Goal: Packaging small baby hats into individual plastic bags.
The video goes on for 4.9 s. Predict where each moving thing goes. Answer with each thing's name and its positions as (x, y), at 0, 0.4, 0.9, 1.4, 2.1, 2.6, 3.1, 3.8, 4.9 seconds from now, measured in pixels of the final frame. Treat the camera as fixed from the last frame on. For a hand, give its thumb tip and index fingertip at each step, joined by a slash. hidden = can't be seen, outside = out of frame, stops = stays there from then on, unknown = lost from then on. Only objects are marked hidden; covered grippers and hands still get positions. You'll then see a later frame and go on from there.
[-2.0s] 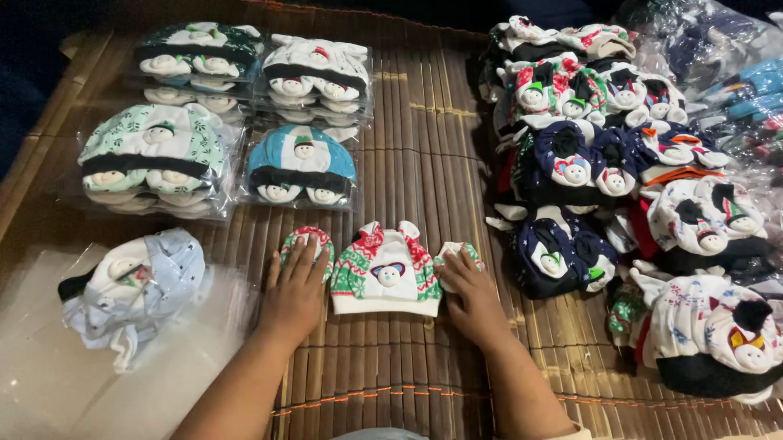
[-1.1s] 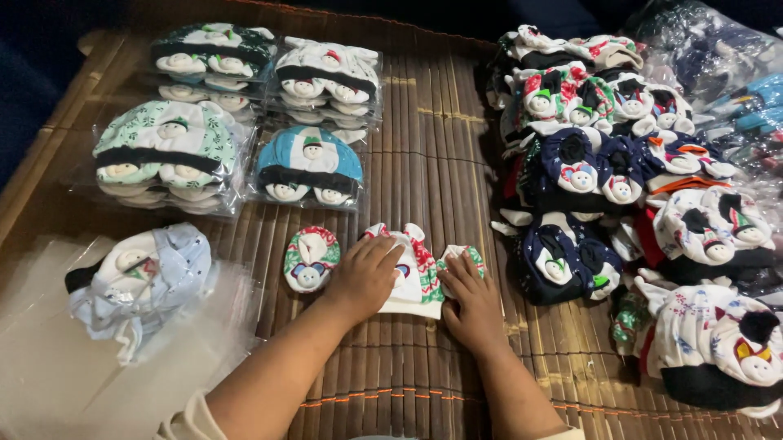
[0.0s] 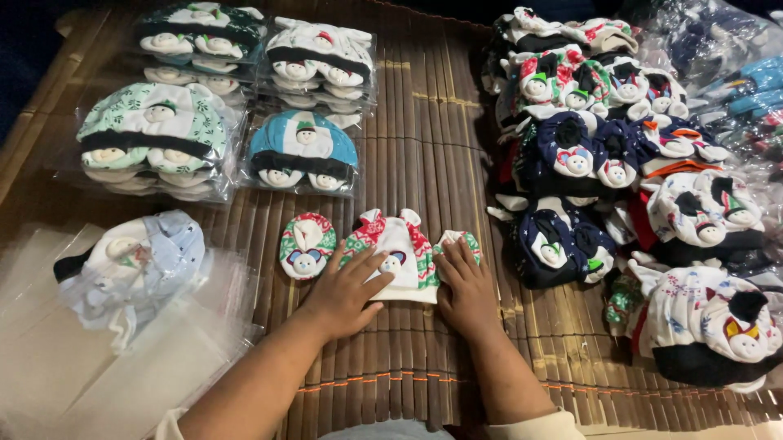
red, green and white patterned baby hat: (390, 259) (385, 257) (382, 251) (389, 245) (392, 251) (389, 253) (403, 255) (383, 249) (389, 243)
red and green patterned baby bootie: (458, 253) (455, 252) (428, 269) (408, 273) (409, 290) stops
red and green patterned baby bootie: (307, 246) (307, 246) (307, 246) (307, 246) (307, 246) (307, 246) (308, 246) (391, 244) (373, 278)
left hand: (379, 307)/(392, 275) (378, 285)/(377, 270) (378, 264)/(376, 255) (386, 262)/(392, 243) (376, 286)/(385, 262) (369, 286)/(383, 258) (371, 268)/(385, 247) (378, 280)/(370, 271) (362, 252)/(361, 244)
right hand: (444, 287)/(432, 253) (448, 281)/(443, 250) (432, 298)/(431, 269) (397, 315)/(390, 283) (414, 319)/(410, 297) (415, 306)/(408, 280) (303, 281)/(298, 245) (410, 249)/(403, 229) (365, 312)/(361, 278)

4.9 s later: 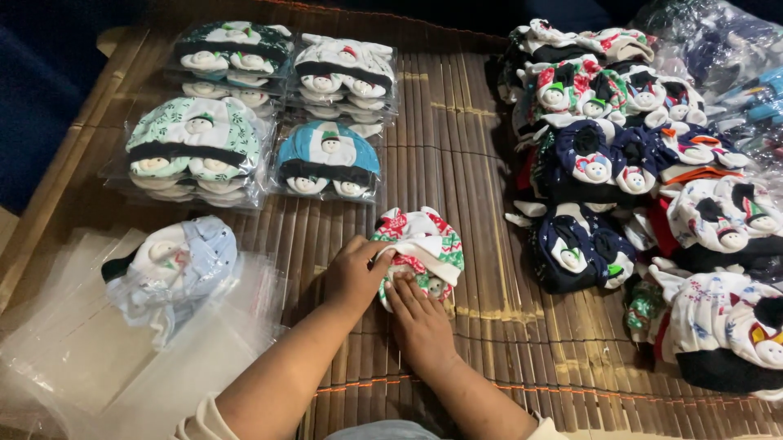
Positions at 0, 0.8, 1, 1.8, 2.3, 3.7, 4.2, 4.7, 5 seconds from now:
red and green patterned baby bootie: (401, 281) (390, 292) (386, 290) (387, 292) (390, 304) stops
left hand: (390, 256)/(389, 248) (380, 270)/(389, 259) (372, 278)/(377, 267) (366, 287)/(380, 273) (377, 286)/(384, 285) (407, 254)/(413, 223) (406, 265)/(407, 220) (402, 261)/(388, 220) (369, 299)/(356, 256)
right hand: (393, 315)/(390, 281) (383, 310)/(383, 280) (389, 300)/(388, 277) (381, 303)/(388, 280) (443, 297)/(440, 283) (430, 258)/(430, 241) (413, 262)/(418, 229) (420, 263)/(429, 228) (428, 262)/(430, 237)

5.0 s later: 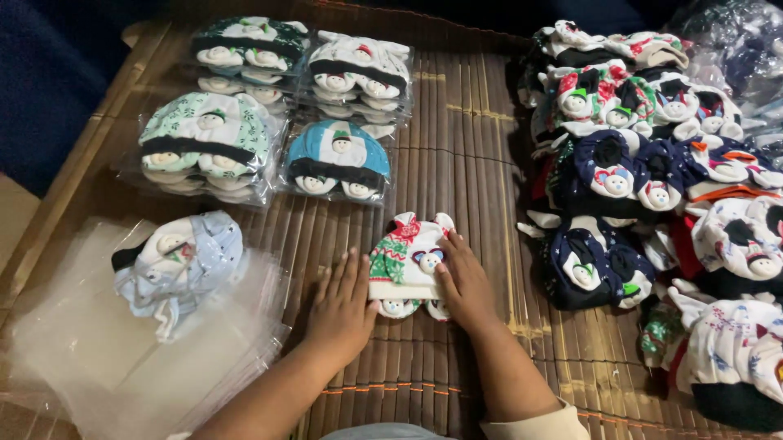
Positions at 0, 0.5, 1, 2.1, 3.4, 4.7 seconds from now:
red, green and white patterned baby hat: (420, 259) (420, 259) (420, 259) (420, 259) (413, 264) (468, 260)
clear plastic bag: hidden (210, 341) (211, 340) (227, 336) (294, 312) (354, 291)
left hand: (377, 302)/(365, 257) (227, 387)/(209, 357) (227, 355)/(220, 333) (240, 352)/(241, 311) (349, 324)/(325, 285) (439, 328)/(449, 303)
right hand: (438, 267)/(441, 241) (440, 266)/(440, 247) (293, 336)/(283, 304) (298, 314)/(296, 304) (434, 276)/(462, 280) (487, 272)/(496, 249)

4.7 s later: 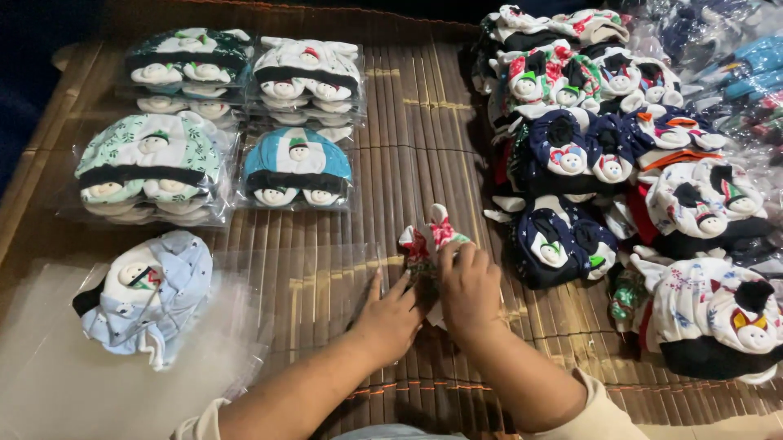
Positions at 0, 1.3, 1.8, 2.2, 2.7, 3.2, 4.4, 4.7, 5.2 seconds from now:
red, green and white patterned baby hat: (438, 254) (478, 259) (508, 269) (511, 280) (477, 329) (451, 329) (462, 306) (458, 291) (442, 284)
clear plastic bag: (328, 299) (345, 288) (351, 280) (353, 280) (351, 284) (346, 284) (416, 268) (428, 265) (424, 264)
left hand: (417, 326)/(424, 299) (407, 333)/(405, 293) (399, 327)/(431, 308) (405, 330)/(405, 313) (394, 316)/(397, 305) (387, 316)/(395, 279) (473, 344)/(491, 310) (484, 346)/(505, 315) (466, 331)/(486, 297)
right hand: (457, 264)/(462, 240) (483, 299)/(493, 272) (530, 317)/(511, 289) (541, 329)/(518, 299) (532, 363)/(493, 339) (491, 351)/(474, 309) (487, 351)/(505, 319) (483, 347)/(510, 321) (446, 360)/(484, 312)

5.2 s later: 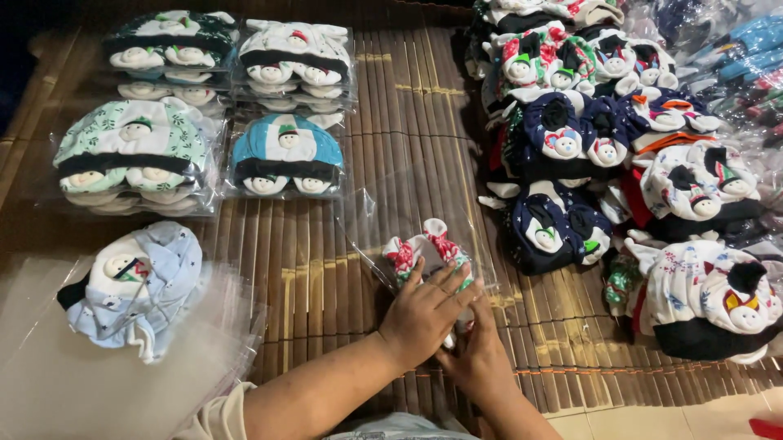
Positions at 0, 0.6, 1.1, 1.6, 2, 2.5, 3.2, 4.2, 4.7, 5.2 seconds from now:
red, green and white patterned baby hat: (433, 269) (426, 240) (426, 235) (427, 244) (425, 238) (417, 220) (418, 211) (418, 239) (411, 243) (411, 243)
red and green patterned baby bootie: hidden hidden hidden hidden hidden hidden (448, 243) (433, 283) (429, 289) (429, 289)
red and green patterned baby bootie: hidden hidden hidden hidden hidden hidden (409, 257) (393, 282) stops
clear plastic bag: (416, 251) (423, 233) (425, 234) (428, 248) (426, 247) (421, 242) (422, 238) (414, 277) stops
left hand: (458, 314)/(476, 280) (478, 324)/(498, 295) (474, 330)/(494, 306) (466, 323)/(488, 299) (468, 326)/(493, 301) (468, 322)/(491, 296) (372, 256)/(359, 231) (400, 233)/(399, 199) (406, 252)/(410, 209) (404, 252)/(407, 208)
right hand: (439, 344)/(475, 296) (444, 342)/(464, 305) (466, 342)/(474, 316) (433, 326)/(432, 305) (430, 304)/(423, 283) (409, 273)/(404, 244) (515, 308)/(501, 307) (450, 236)/(462, 218) (411, 246)/(418, 209) (410, 244)/(415, 210)

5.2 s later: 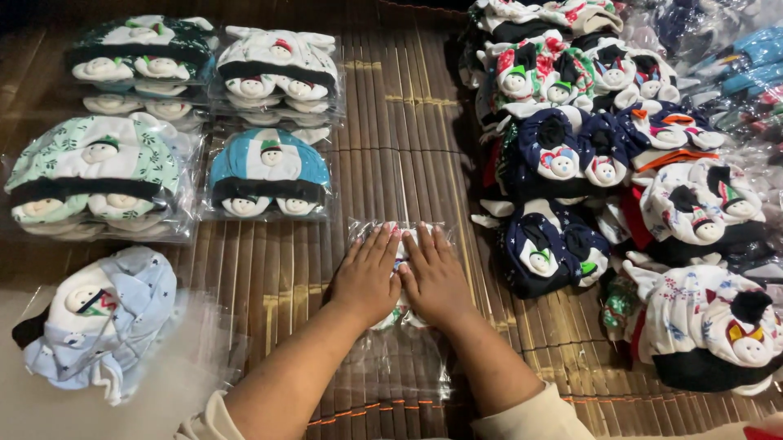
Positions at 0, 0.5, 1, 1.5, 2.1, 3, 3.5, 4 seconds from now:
red and green patterned baby bootie: (417, 319) (417, 319) (417, 319) (431, 314) (429, 321) (437, 312) (416, 328) (413, 327)
red and green patterned baby bootie: (385, 319) (385, 319) (385, 319) (380, 315) (380, 321) (378, 313) (365, 331) (360, 328)
clear plastic bag: (399, 308) (399, 308) (401, 307) (405, 301) (406, 305) (406, 286) (393, 289) (390, 287)
left hand: (395, 278)/(397, 233) (400, 270)/(396, 230) (342, 298)/(332, 293) (349, 318)/(349, 313) (350, 323)/(348, 319) (339, 313)/(341, 305) (333, 331)/(332, 326) (327, 320)/(327, 321)
right hand: (401, 271)/(406, 235) (409, 266)/(419, 229) (467, 306)/(467, 301) (462, 328)/(464, 325) (463, 333)/(462, 327) (477, 327)/(478, 318) (452, 340)/(457, 335) (448, 326)/(452, 325)

